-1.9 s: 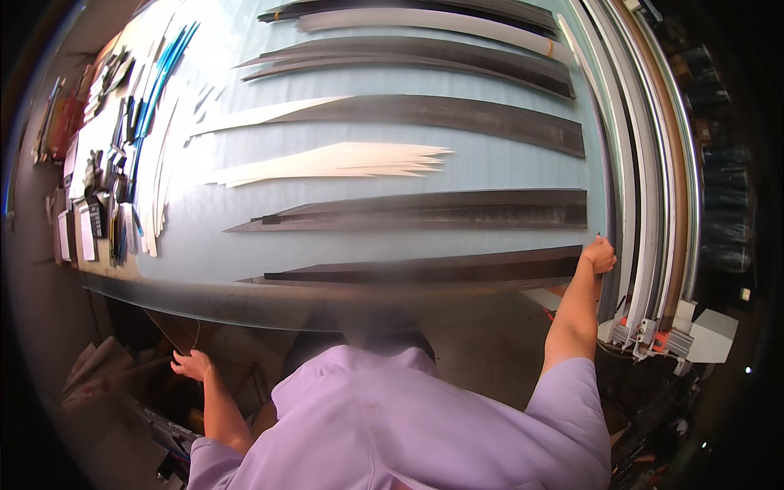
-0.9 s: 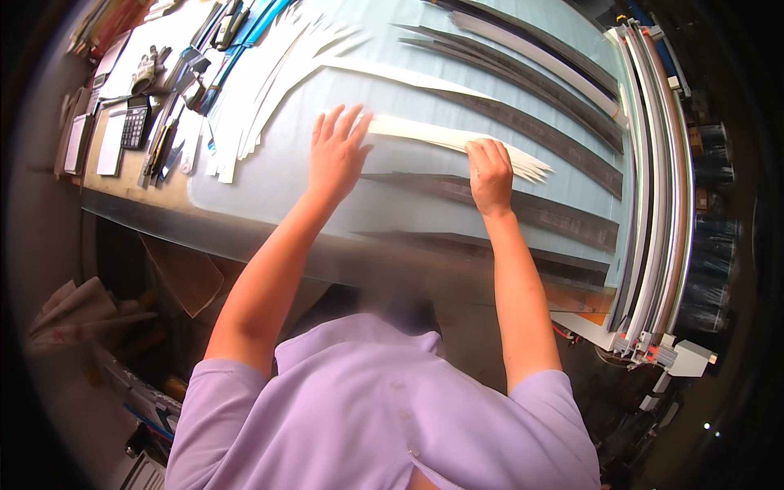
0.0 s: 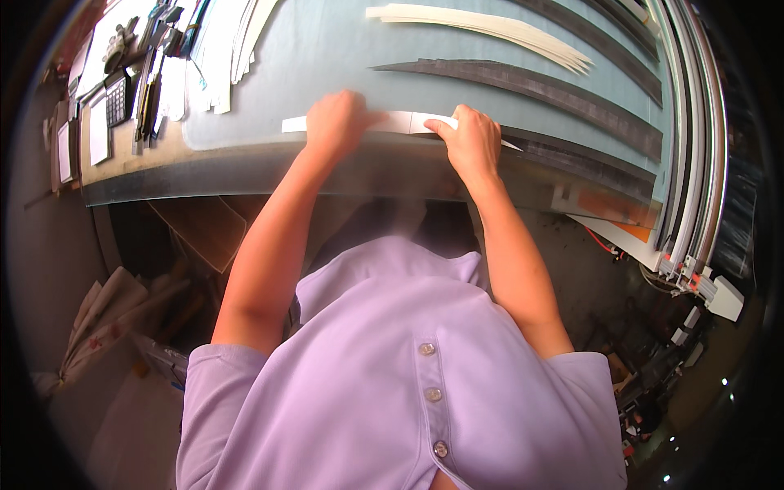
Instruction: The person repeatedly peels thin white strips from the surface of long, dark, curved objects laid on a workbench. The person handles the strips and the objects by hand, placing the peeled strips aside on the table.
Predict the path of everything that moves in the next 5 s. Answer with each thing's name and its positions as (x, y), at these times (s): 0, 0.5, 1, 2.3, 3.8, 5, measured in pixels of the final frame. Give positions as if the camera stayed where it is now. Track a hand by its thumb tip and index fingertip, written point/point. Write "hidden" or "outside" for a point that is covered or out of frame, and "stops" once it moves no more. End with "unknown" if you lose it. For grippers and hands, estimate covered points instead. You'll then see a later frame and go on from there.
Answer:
left hand: (382, 116)/(352, 123) (380, 114)/(350, 123) (381, 116)/(351, 121) (376, 117)/(356, 111) (381, 159)/(399, 134) (387, 160)/(412, 131)
right hand: (428, 124)/(456, 131) (424, 125)/(453, 131) (424, 126)/(452, 130) (425, 127)/(450, 125) (495, 130)/(506, 135) (476, 149)/(477, 126)

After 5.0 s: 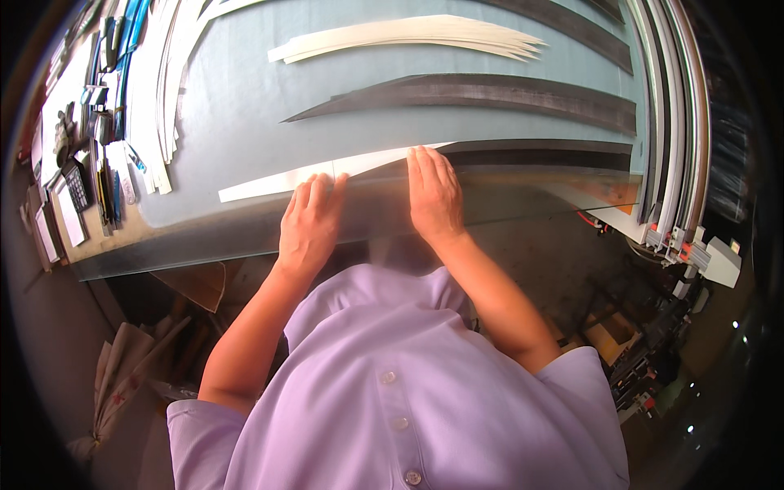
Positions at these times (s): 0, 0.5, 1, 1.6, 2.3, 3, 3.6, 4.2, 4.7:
white tapered strip: (331, 168) (331, 169) (336, 166) (327, 163) (290, 20) outside stops
long dark pointed strip: (502, 153) (502, 153) (502, 153) (513, 152) (522, 21) outside stops
long dark pointed strip: hidden hidden hidden hidden hidden (522, 91) (512, 86) (518, 167) (515, 168)
left hand: (325, 207)/(342, 173) (276, 213)/(283, 182) (314, 212)/(314, 180) (256, 195)/(260, 178) outside (365, 100)/(366, 89) (362, 97)/(368, 89) (361, 195)/(368, 185) (386, 194)/(393, 184)
right hand: (416, 174)/(413, 149) (461, 158)/(462, 139) (417, 177)/(408, 150) (518, 150)/(526, 125) (568, 33)/(578, 30) (461, 103)/(468, 97) (484, 83)/(492, 89) (473, 122)/(475, 113) (448, 37)/(454, 39)

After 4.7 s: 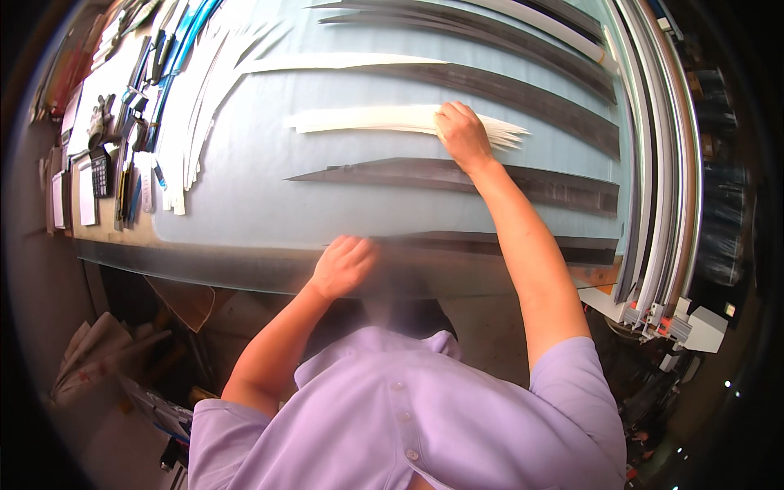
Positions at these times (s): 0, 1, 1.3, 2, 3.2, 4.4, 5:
white tapered strip: (398, 116) (357, 249) (348, 248) (356, 230) (355, 231) (353, 237) (352, 238)
left hand: (366, 260)/(372, 252) (328, 258)/(327, 235) (317, 245)/(309, 248) (335, 224)/(305, 233) (333, 225)/(305, 235) (335, 262)/(350, 243) (330, 265)/(347, 244)
right hand: (439, 124)/(444, 126) (395, 245)/(388, 242) (375, 244)/(390, 250) (373, 228)/(399, 230) (373, 230)/(398, 229) (411, 243)/(425, 240) (452, 232)/(463, 240)

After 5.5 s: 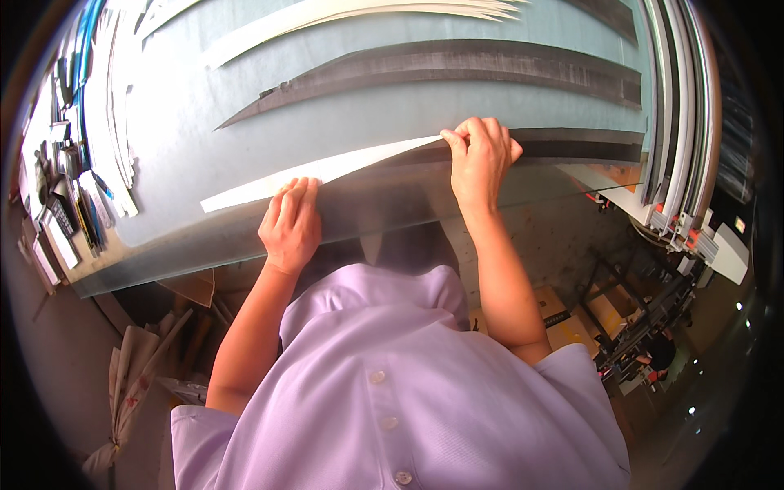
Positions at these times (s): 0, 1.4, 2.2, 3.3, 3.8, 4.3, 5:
long dark pointed strip: (521, 143) (521, 143) (521, 143) outside outside outside outside
white tapered strip: (318, 170) (315, 158) (316, 155) outside outside outside outside
long dark pointed strip: hidden hidden hidden hidden hidden (477, 60) (457, 62)
stack of dark strips with white tips: (600, 11) (600, 11) (600, 11) (600, 11) outside outside outside
left hand: (303, 203)/(315, 177) (279, 221)/(302, 179) (277, 215)/(281, 184) outside outside (297, 97)/(285, 82) (268, 111)/(264, 104)
right hand: (446, 133)/(463, 135) (451, 152)/(449, 126) (458, 148)/(452, 122) outside (527, 2)/outside (423, 81)/(431, 69) (420, 79)/(434, 62)

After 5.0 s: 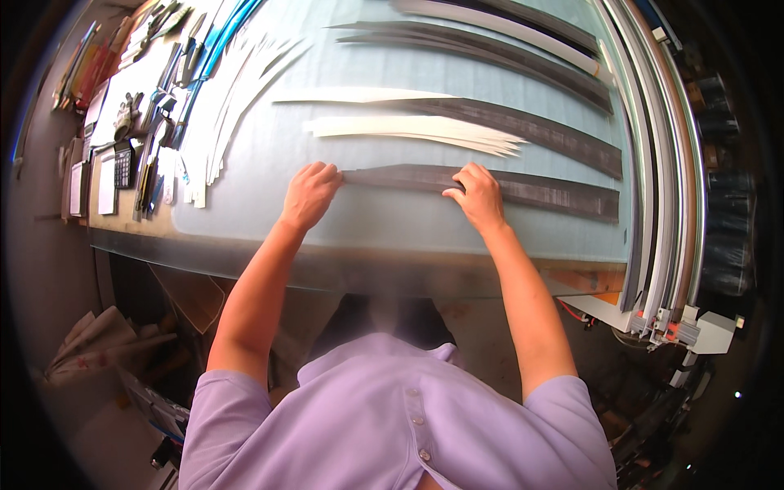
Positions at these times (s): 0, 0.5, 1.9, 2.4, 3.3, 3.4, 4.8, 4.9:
long dark pointed strip: (472, 184) (469, 183) (476, 238) (486, 237) stops
white tapered strip: hidden hidden hidden (400, 126) (359, 238) (361, 234) (370, 224) (369, 225)
left hand: (339, 184)/(338, 177) (335, 176)/(335, 173) (347, 263)/(357, 239) (367, 265)/(379, 243) (330, 237)/(320, 238) (333, 233)/(321, 236) unknown
right hand: (445, 192)/(457, 182) (444, 193)/(455, 184) (459, 239)/(461, 235) (442, 137)/(445, 132) (389, 241)/(403, 247) (389, 236)/(406, 242) (394, 227)/(421, 228) (394, 227)/(421, 228)

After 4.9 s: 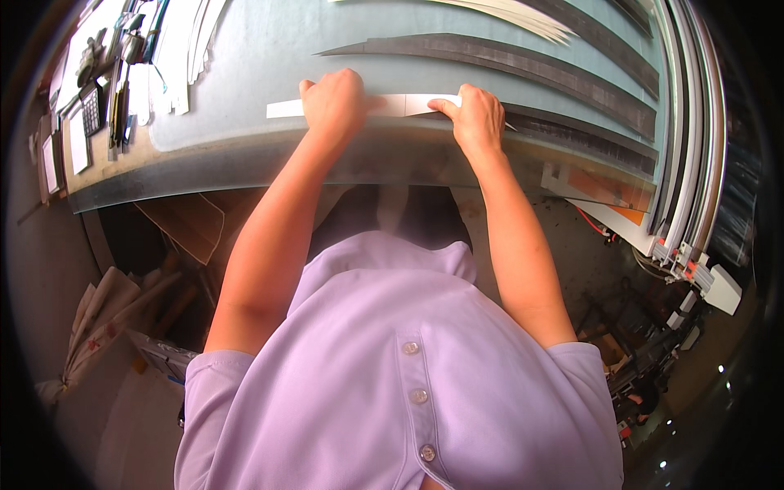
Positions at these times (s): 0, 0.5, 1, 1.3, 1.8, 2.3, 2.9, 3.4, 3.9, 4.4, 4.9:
left hand: (377, 102)/(348, 110) (378, 102)/(350, 110) (374, 99)/(350, 97) (398, 136)/(404, 117) (387, 139)/(399, 114) (385, 136)/(396, 115) (383, 136)/(396, 115) (386, 138)/(398, 114) (386, 135)/(397, 115) (390, 138)/(420, 111) (360, 145)/(377, 117)
right hand: (430, 106)/(461, 109) (431, 106)/(461, 108) (432, 106)/(459, 107) (429, 107)/(453, 106) (495, 113)/(508, 119) (501, 108)/(515, 116) (500, 108)/(515, 115) (505, 107)/(517, 115) (502, 107)/(515, 114) (432, 132)/(432, 107) (512, 131)/(506, 105)

